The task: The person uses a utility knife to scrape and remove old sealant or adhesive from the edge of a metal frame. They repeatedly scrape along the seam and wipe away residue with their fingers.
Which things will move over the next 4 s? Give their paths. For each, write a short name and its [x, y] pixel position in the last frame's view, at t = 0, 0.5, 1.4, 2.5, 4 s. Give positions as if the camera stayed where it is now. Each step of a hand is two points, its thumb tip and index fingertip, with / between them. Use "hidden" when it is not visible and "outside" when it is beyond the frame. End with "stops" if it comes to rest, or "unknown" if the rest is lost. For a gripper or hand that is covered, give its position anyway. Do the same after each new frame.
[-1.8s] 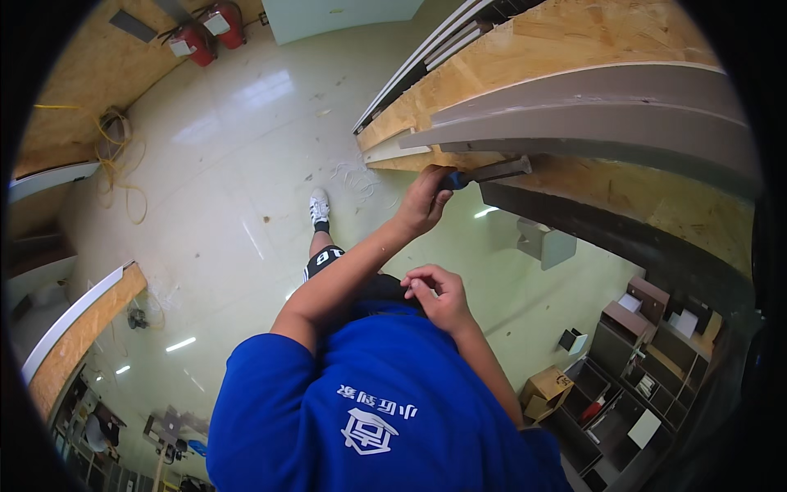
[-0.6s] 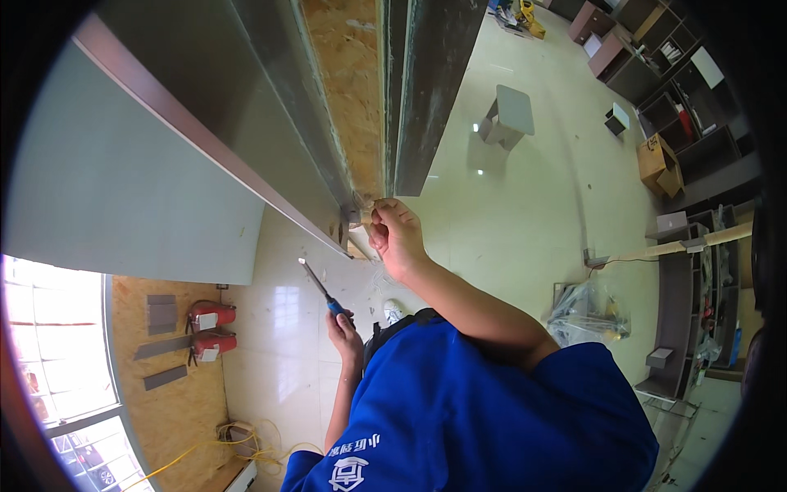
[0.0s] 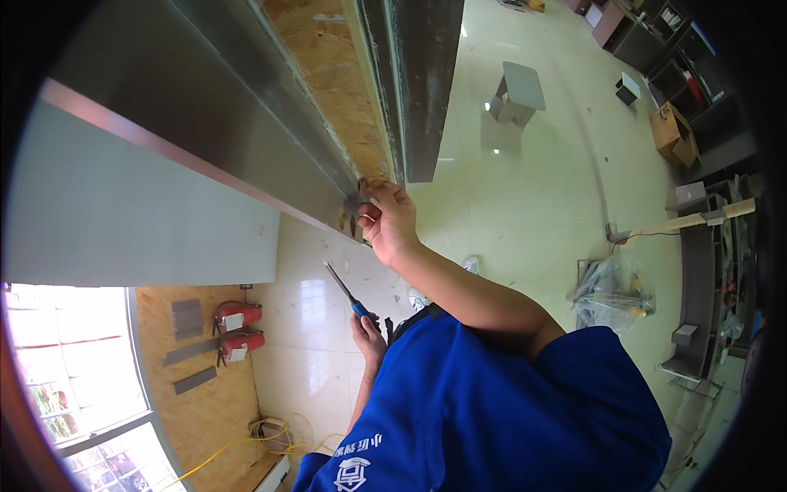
blue-handled chisel scraper: [352, 299] [355, 297] [356, 302] [416, 237] [426, 229]
left hand: [364, 315]/[369, 314] [366, 315]/[372, 315] [367, 318]/[373, 320] [423, 265]/[418, 258] [440, 252]/[428, 240]
right hand: [375, 186]/[378, 187] [369, 183]/[385, 191] [359, 174]/[360, 181] [441, 240]/[434, 235] [416, 229]/[426, 239]

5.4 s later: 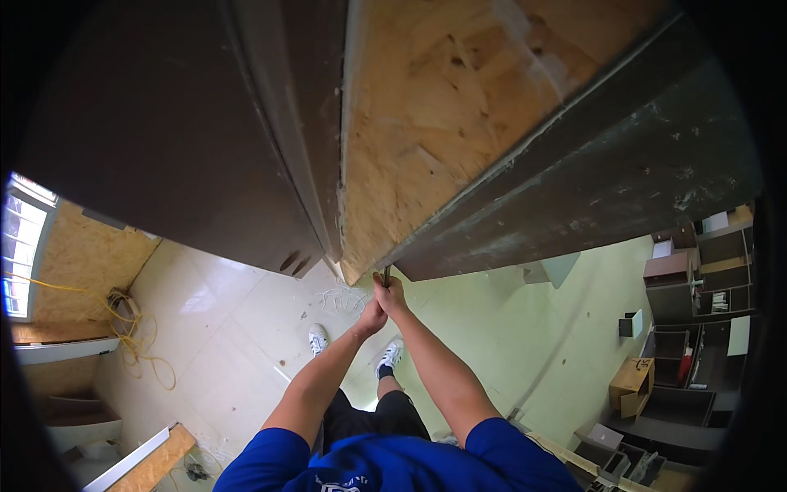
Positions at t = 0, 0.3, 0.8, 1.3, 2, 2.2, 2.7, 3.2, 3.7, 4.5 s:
blue-handled chisel scraper: [386, 280] [387, 282] [387, 280] [390, 283] [390, 283] [388, 283] [387, 281] [386, 283] [384, 290] [291, 352]
left hand: [391, 307]/[391, 294] [391, 306]/[393, 295] [391, 306]/[392, 296] [397, 309]/[399, 301] [396, 311]/[399, 301] [395, 310]/[397, 301] [393, 304]/[393, 287] [389, 309]/[387, 293] [387, 317]/[382, 299] [306, 377]/[303, 369]
right hand: [373, 275]/[377, 291] [374, 274]/[379, 288] [373, 272]/[377, 287] [378, 275]/[384, 291] [379, 275]/[383, 290] [376, 273]/[381, 290] [376, 272]/[380, 283] [372, 274]/[377, 291] [370, 283]/[375, 297] [384, 260]/[388, 254]

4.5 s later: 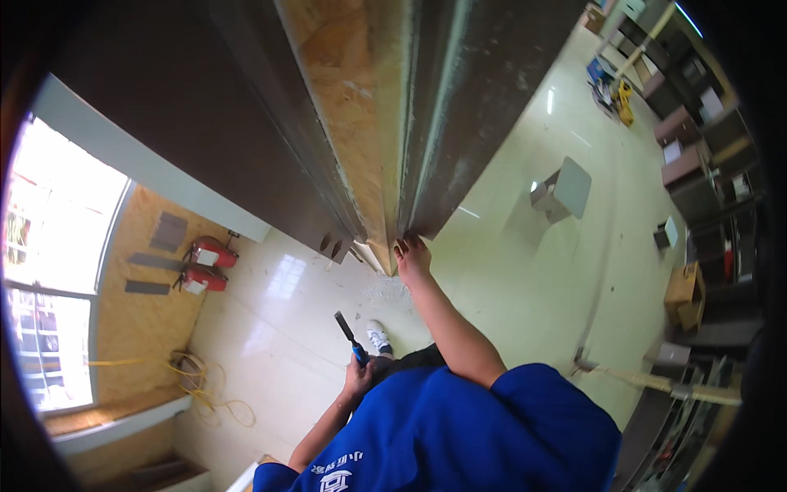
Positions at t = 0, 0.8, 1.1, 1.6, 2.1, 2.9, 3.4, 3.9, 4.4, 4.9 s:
blue-handled chisel scraper: [353, 342] [325, 318] [324, 316] [324, 315] [326, 314] [316, 320] [322, 318] [316, 322] stops
left hand: [372, 360]/[367, 354] [348, 344]/[342, 337] [345, 344]/[339, 337] [343, 342]/[339, 337] [345, 342]/[342, 339] [337, 347]/[333, 343] [341, 347]/[336, 343] [330, 348]/[330, 347] stops

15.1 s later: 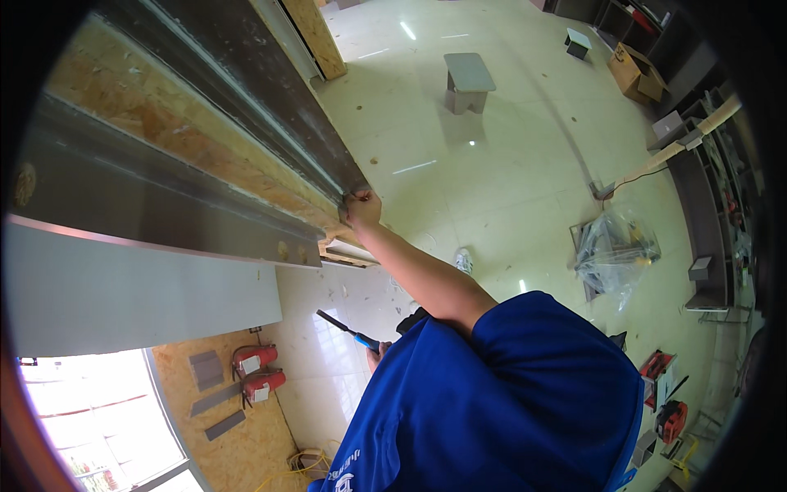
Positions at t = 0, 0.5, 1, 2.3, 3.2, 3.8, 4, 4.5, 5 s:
blue-handled chisel scraper: [350, 332] [350, 332] [351, 331] [376, 250] [374, 227] [373, 229] [371, 229] [357, 235] [347, 237]
left hand: [382, 343]/[383, 345] [382, 344]/[382, 345] [382, 343]/[382, 344] [405, 278]/[391, 271] [425, 331]/[422, 331] [433, 344]/[434, 345] stops
right hand: [347, 195]/[355, 195] [347, 201]/[349, 197] [345, 194]/[346, 194] [373, 260]/[376, 261] [378, 230]/[382, 232] [386, 235]/[377, 231] [382, 234]/[385, 235] [370, 236]/[375, 237] [364, 238]/[366, 238]

